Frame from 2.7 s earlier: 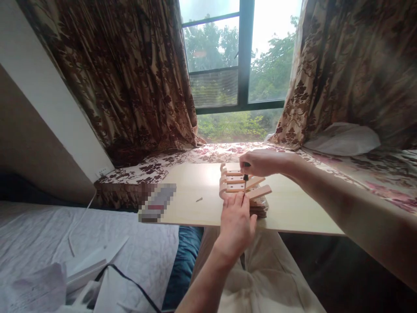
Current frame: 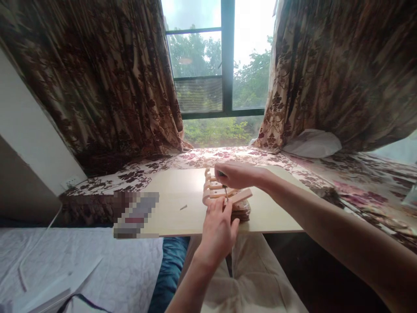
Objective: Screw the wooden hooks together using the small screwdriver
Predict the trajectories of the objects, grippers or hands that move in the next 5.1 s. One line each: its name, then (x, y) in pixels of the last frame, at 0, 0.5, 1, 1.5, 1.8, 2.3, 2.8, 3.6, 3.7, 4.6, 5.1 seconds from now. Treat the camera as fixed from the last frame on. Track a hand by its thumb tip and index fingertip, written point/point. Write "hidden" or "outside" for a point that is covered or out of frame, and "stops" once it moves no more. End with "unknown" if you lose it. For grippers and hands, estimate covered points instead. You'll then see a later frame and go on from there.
small black-handled screwdriver: (224, 183) (229, 182) (228, 183) (230, 183) (229, 182) (228, 182) (233, 184) (233, 183) (233, 183) (227, 185) (229, 184)
right hand: (220, 177)/(219, 179) (224, 176)/(227, 177) (224, 176)/(228, 178) (224, 176)/(228, 177) (227, 174)/(228, 178) (226, 174)/(228, 178) (235, 186)/(231, 186) (231, 185)/(230, 186) (230, 186)/(229, 187) (226, 183)/(223, 183) (228, 181)/(227, 181)

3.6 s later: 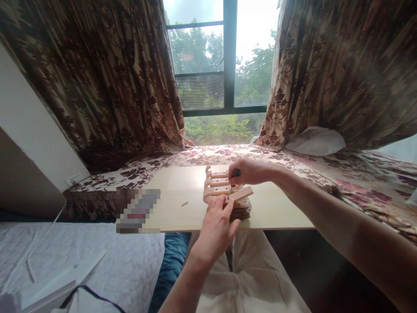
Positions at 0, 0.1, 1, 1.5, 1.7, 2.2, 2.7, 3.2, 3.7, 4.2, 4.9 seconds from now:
right hand: (232, 182)/(230, 183) (231, 182)/(230, 184) (226, 180)/(224, 180) (229, 178)/(228, 177) (228, 178)/(224, 175) (228, 175)/(224, 174) (228, 175)/(224, 174) stops

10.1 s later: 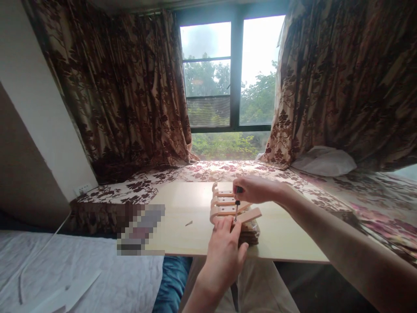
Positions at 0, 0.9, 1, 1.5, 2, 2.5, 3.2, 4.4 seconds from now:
small black-handled screwdriver: (238, 201) (245, 205) (246, 205) (245, 204) (238, 201) (234, 200) stops
right hand: (239, 198)/(237, 197) (248, 208)/(243, 210) (248, 208)/(243, 210) (246, 208)/(242, 209) (240, 203)/(234, 203) (236, 204)/(229, 198) (235, 200)/(231, 196) (231, 197)/(228, 193)

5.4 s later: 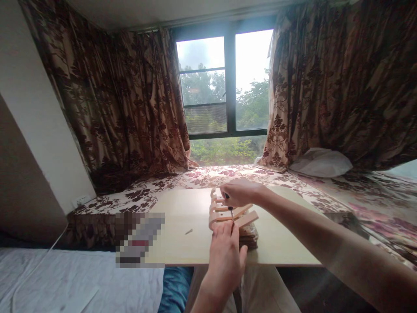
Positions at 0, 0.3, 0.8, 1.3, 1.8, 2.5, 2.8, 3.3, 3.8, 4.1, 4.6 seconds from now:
small black-handled screwdriver: (230, 206) (232, 205) (234, 205) (234, 205) (234, 206) (234, 207) (235, 207) (234, 207) (236, 206) (237, 204) (238, 203)
right hand: (227, 202)/(226, 200) (229, 200)/(230, 201) (230, 199)/(233, 200) (230, 198)/(232, 201) (231, 201)/(233, 201) (231, 201)/(233, 201) (234, 200)/(234, 203) (234, 205)/(233, 203) (236, 206)/(235, 203) (239, 208)/(231, 200) (240, 207)/(233, 199)

